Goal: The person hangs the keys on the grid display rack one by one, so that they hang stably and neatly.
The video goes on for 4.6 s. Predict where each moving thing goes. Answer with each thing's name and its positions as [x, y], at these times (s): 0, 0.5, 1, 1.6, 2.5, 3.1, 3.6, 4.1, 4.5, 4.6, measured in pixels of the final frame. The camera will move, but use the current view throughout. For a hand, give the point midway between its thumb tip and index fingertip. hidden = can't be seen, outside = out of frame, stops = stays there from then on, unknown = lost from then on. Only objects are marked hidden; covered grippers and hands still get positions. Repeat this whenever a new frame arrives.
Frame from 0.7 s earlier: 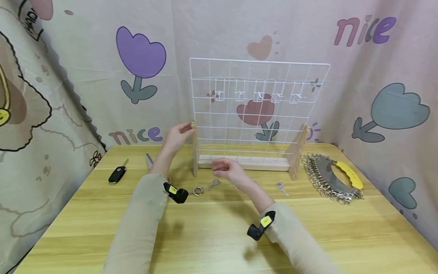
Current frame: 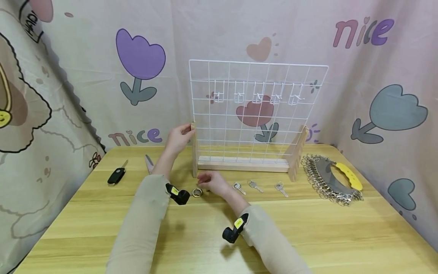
brass key on large ring: [196, 193] [196, 193] [196, 194] [210, 173] [223, 131] [215, 110] [219, 107] stops
right hand: [192, 184] [190, 192] [193, 191] [206, 167] [221, 126] [215, 101] [218, 97] [217, 96] [218, 103] [221, 107]

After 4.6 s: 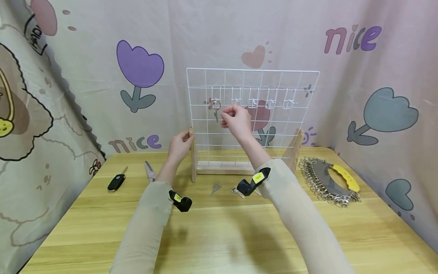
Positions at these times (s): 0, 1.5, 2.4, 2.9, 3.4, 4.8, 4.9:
silver key on small ring: [216, 188] [216, 188] [217, 189] [227, 175] [240, 155] [235, 117] [235, 115]
right hand: [218, 113] [218, 181] [216, 184] [223, 172] [236, 149] [235, 105] [235, 103]

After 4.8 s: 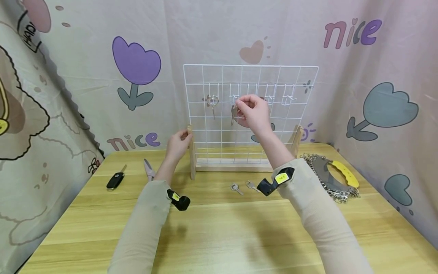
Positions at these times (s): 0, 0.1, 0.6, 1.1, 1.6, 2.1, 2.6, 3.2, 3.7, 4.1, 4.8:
right hand: [232, 101] [233, 100] [234, 96] [233, 100] [239, 113] [246, 144] [241, 172] [233, 187] [233, 191] [233, 192] [238, 179]

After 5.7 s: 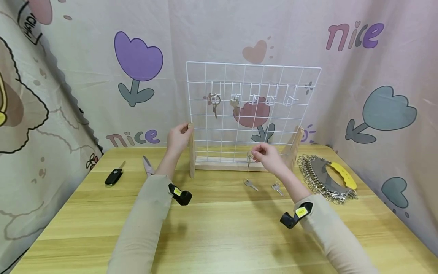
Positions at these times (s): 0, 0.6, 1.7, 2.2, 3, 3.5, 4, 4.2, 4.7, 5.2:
round-headed silver key on ring: [249, 160] [253, 136] [257, 108] [255, 108] stops
right hand: [249, 153] [253, 124] [256, 98] [255, 102] [251, 143] [249, 170] [244, 178] [243, 180] [242, 182] [241, 184]

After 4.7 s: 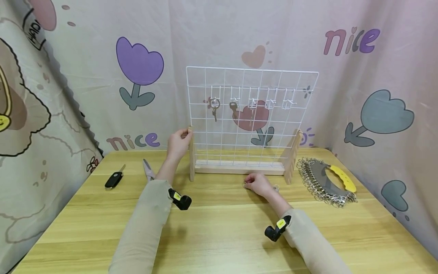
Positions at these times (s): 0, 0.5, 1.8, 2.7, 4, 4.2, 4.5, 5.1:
square-headed silver key on ring: [248, 186] [247, 187] [260, 164] [274, 130] [271, 112] stops
right hand: [241, 185] [240, 187] [259, 160] [274, 119] [272, 107] [272, 111] [274, 128] [280, 167]

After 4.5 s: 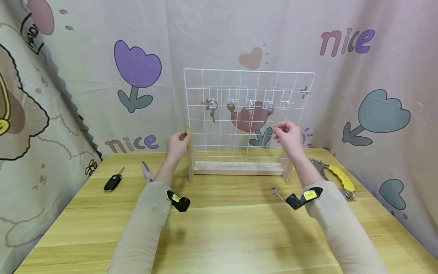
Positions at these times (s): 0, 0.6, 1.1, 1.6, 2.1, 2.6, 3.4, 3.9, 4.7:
small silver key on ring: [276, 192] [276, 192] [276, 192] [276, 192] [277, 194] [280, 181] [290, 161] [293, 143] [294, 112]
right hand: [272, 128] [279, 168] [276, 184] [273, 188] [274, 187] [277, 177] [287, 153] [293, 135] [294, 103]

